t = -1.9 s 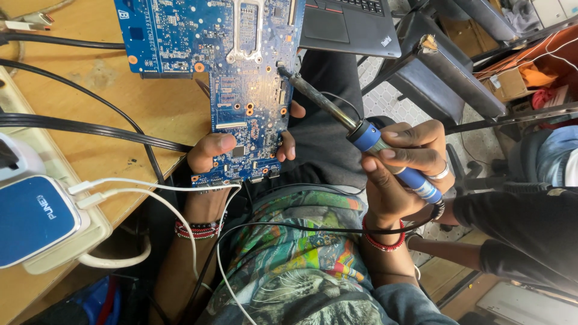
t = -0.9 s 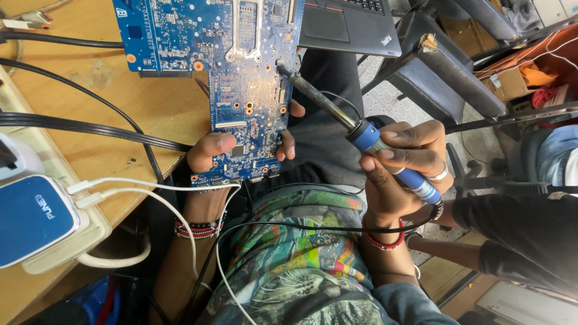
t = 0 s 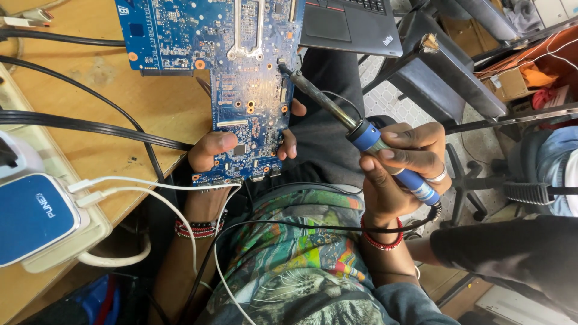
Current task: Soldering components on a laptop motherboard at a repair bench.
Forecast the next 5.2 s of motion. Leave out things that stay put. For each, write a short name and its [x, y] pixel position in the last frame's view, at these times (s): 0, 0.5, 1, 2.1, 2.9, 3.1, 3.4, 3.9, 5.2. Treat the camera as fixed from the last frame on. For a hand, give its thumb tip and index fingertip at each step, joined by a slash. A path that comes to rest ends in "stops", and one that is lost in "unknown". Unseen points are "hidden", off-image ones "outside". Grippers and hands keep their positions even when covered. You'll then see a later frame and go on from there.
blue laptop motherboard: [232, 57] [233, 57] [232, 57] [233, 57] [232, 57] [231, 55] [226, 57] [223, 63] [226, 68]
blue-handled soldering iron: [365, 136] [366, 136] [366, 135] [366, 135] [365, 136] [363, 135] [360, 137] [375, 149] [367, 146]
left hand: [232, 137]/[282, 105] [234, 138]/[285, 103] [232, 139]/[280, 93] [234, 141]/[281, 96] [235, 138]/[286, 102] [233, 136]/[282, 99] [232, 138]/[280, 98] [227, 142]/[278, 91] [226, 143]/[274, 90]
right hand: [365, 155]/[384, 160] [366, 156]/[385, 158] [364, 155]/[385, 157] [365, 155]/[385, 155] [366, 156]/[385, 157] [364, 156]/[382, 157] [361, 157]/[380, 159] [383, 170]/[398, 171] [373, 168]/[389, 167]

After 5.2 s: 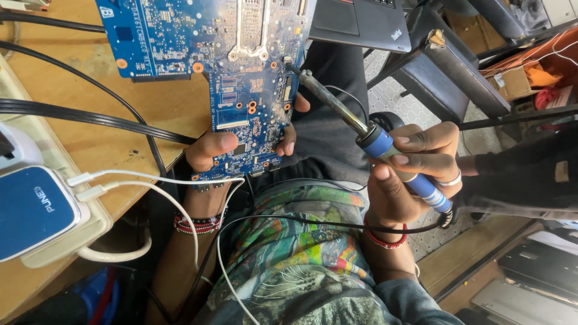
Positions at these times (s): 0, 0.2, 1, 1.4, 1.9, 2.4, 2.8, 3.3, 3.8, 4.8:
blue laptop motherboard: [233, 59] [231, 58] [231, 55] [234, 55] [236, 55] [236, 54] [237, 55] [246, 57] stops
left hand: [232, 137]/[281, 83] [234, 139]/[285, 85] [236, 136]/[288, 83] [241, 130]/[286, 80] [224, 126]/[287, 82] [220, 123]/[289, 86] [230, 129]/[289, 87] [240, 129]/[295, 89] [234, 135]/[300, 89] [223, 121]/[303, 85]
right hand: [382, 166]/[398, 165] [376, 166]/[394, 172] [371, 167]/[389, 168] [375, 164]/[394, 166] [381, 165]/[399, 164] [383, 164]/[401, 163] [381, 163]/[399, 162] [386, 162]/[402, 162] [374, 159]/[399, 156] [368, 158]/[393, 155]

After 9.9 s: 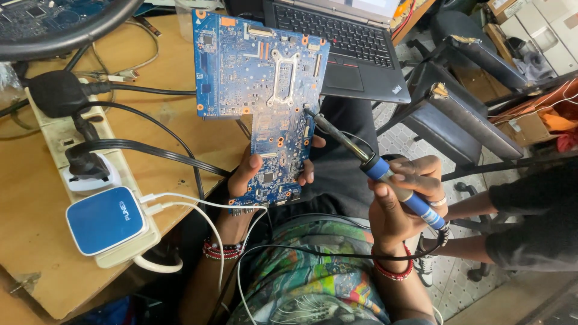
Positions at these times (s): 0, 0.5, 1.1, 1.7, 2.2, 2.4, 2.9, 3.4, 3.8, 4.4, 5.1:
left hand: [255, 165]/[308, 127] [253, 164]/[305, 125] [255, 161]/[303, 124] [249, 164]/[301, 125] [248, 159]/[296, 120] [252, 162]/[289, 116] [248, 161]/[304, 126] [248, 162]/[316, 132] stops
right hand: [376, 187]/[398, 184] [375, 187]/[397, 185] [372, 187]/[395, 184] [380, 191]/[399, 187] [383, 193]/[400, 190] [383, 191]/[402, 188] [374, 191]/[398, 188] [368, 192]/[394, 191] [364, 190]/[390, 189] [360, 192]/[387, 192] [361, 194]/[387, 192]

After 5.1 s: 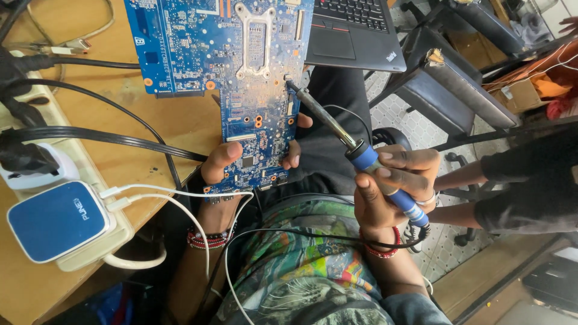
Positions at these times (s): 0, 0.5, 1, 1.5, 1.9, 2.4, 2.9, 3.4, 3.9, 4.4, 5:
blue-handled soldering iron: [363, 157] [366, 163] stops
left hand: [232, 140]/[305, 111] [225, 136]/[300, 110] [223, 133]/[298, 111] [224, 126]/[298, 111] [222, 131]/[295, 107] [222, 135]/[294, 108] [217, 128]/[294, 106] [218, 125]/[296, 108] [217, 128]/[296, 109] [218, 132]/[298, 111] [217, 126]/[295, 111]
right hand: [355, 175]/[383, 173] [365, 186]/[390, 183] [367, 187]/[391, 184] [365, 186]/[389, 185] [365, 187]/[391, 185] [359, 188]/[384, 190] [360, 185]/[384, 187] [365, 187]/[387, 188] [363, 188]/[386, 188] [365, 189]/[386, 187] [368, 190]/[388, 186]

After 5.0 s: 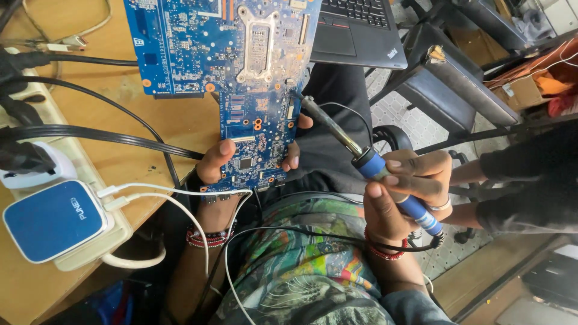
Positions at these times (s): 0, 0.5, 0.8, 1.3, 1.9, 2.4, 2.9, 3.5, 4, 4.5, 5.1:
left hand: [218, 123]/[296, 108] [219, 133]/[294, 107] [218, 123]/[297, 106] [217, 131]/[295, 109] [217, 133]/[295, 106] [213, 132]/[292, 101] [216, 137]/[293, 103] [217, 130]/[295, 104] [219, 135]/[298, 111] [219, 137]/[299, 112] [220, 140]/[298, 116]

